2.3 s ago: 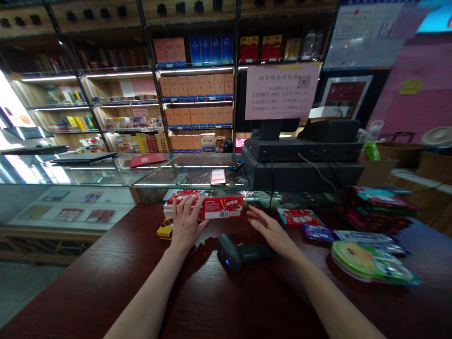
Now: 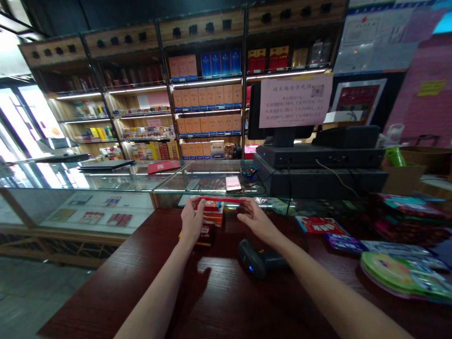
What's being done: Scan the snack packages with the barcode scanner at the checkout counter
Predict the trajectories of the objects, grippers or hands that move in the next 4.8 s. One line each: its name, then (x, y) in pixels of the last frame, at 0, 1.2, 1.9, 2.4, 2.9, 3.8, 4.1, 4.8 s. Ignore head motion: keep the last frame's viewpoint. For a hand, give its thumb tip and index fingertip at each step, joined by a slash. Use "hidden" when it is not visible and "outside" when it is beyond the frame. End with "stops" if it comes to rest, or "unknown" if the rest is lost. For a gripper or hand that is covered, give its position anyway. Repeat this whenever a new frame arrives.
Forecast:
red snack packet with white lettering: (220, 201) (203, 201) stops
left hand: (202, 200)/(200, 200) (185, 206)/(185, 205) (185, 206)/(186, 204) (181, 206)/(184, 203) (194, 205)/(196, 200) (273, 213)/(277, 210) (299, 224)/(301, 216) (314, 232)/(305, 217)
right hand: (237, 215)/(239, 201) (216, 221)/(211, 197) (216, 223)/(211, 197) (217, 223)/(212, 198) (236, 225)/(231, 203) (316, 224)/(304, 212) (340, 227)/(326, 216) (343, 232)/(332, 220)

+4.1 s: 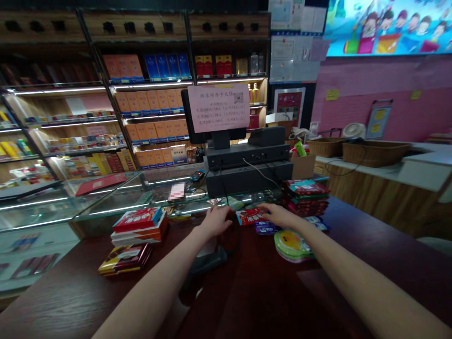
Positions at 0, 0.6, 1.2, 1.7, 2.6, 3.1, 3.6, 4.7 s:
black barcode scanner: (210, 262) (210, 262) (210, 262) (210, 262) (210, 262) (210, 262) (210, 262) (198, 269)
red snack packet with white lettering: (252, 217) (256, 216) (251, 211) (220, 215) (184, 226) (185, 224) (183, 229) (150, 223)
left hand: (230, 222)/(233, 213) (245, 225)/(241, 212) (237, 220)/(236, 205) (205, 226)/(205, 208) (165, 237)/(168, 230) (169, 240)/(169, 217) (164, 240)/(168, 218) (140, 238)/(135, 216)
right hand: (263, 216)/(255, 208) (268, 219)/(262, 210) (264, 212)/(258, 203) (238, 222)/(229, 206) (205, 228)/(203, 222) (206, 223)/(205, 219) (204, 223)/(203, 220) (201, 285)/(186, 248)

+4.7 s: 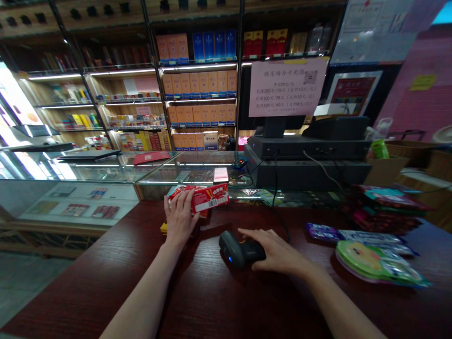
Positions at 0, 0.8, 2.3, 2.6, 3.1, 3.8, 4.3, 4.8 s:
black barcode scanner: (239, 251) (240, 234) (237, 250) stops
red snack packet with white lettering: (206, 199) (204, 199) (205, 199) (207, 199) (225, 205) (230, 209) (232, 203) (226, 203)
left hand: (196, 210)/(194, 190) (195, 211)/(192, 191) (195, 211)/(192, 191) (197, 211)/(194, 192) (210, 215)/(210, 196) (210, 214)/(214, 197) (212, 213)/(211, 197) (204, 206)/(201, 198)
right hand: (255, 269)/(239, 231) (249, 248)/(242, 213) (250, 265)/(236, 228) (249, 267)/(235, 229) (257, 216)/(253, 205) (258, 215)/(253, 205) (259, 213)/(252, 204) (245, 210)/(247, 191)

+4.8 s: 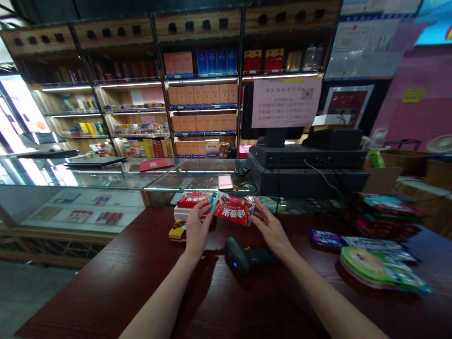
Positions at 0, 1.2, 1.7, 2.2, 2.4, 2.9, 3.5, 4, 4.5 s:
red snack packet with white lettering: (234, 209) (188, 194) (189, 196) (189, 197) (189, 197) (189, 196) (189, 201) stops
left hand: (213, 212)/(209, 204) (175, 202)/(172, 190) (176, 202)/(175, 190) (175, 202)/(175, 191) (175, 202)/(175, 192) (175, 202)/(175, 192) (173, 205)/(173, 195) (172, 219)/(173, 210) (175, 225)/(172, 218)
right hand: (252, 216)/(253, 198) (209, 203)/(206, 179) (209, 203)/(208, 181) (208, 203)/(208, 182) (207, 203)/(208, 183) (207, 205)/(208, 184) (212, 208)/(213, 188) (201, 234)/(200, 215) (197, 255)/(199, 218)

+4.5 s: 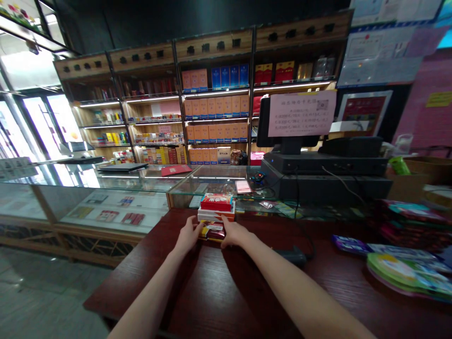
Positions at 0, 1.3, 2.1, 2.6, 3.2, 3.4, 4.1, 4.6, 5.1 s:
stack of yellow and maroon snack packs: (213, 232) (213, 226) (216, 194) stops
left hand: (201, 224)/(197, 218) (202, 216)/(198, 213) (208, 186)/(202, 185) (208, 188)/(201, 187) (198, 188)/(195, 186) (196, 190)/(195, 187) (246, 209)/(247, 208) (281, 217)/(285, 216) (309, 226)/(313, 225)
right hand: (224, 252)/(222, 218) (226, 242)/(221, 219) (226, 205)/(222, 190) (227, 206)/(221, 191) (238, 203)/(234, 187) (245, 208)/(239, 195) (287, 224)/(277, 215) (324, 229)/(313, 220) (352, 230)/(340, 222)

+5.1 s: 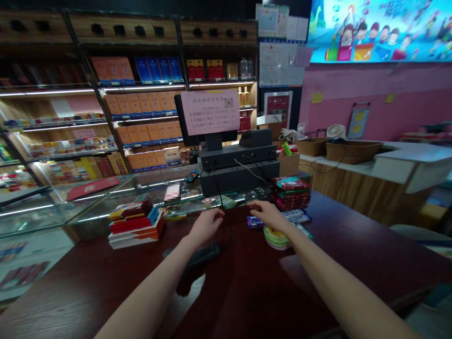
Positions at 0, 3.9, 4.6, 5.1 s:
stack of dark red snack bags: (291, 196) (238, 204) (233, 212) (233, 212)
dark red and teal snack bag: (291, 183) (239, 191) (239, 193) (233, 199)
left hand: (220, 220)/(225, 217) (226, 193)/(226, 197) (230, 200)/(231, 191) (227, 214)/(225, 196)

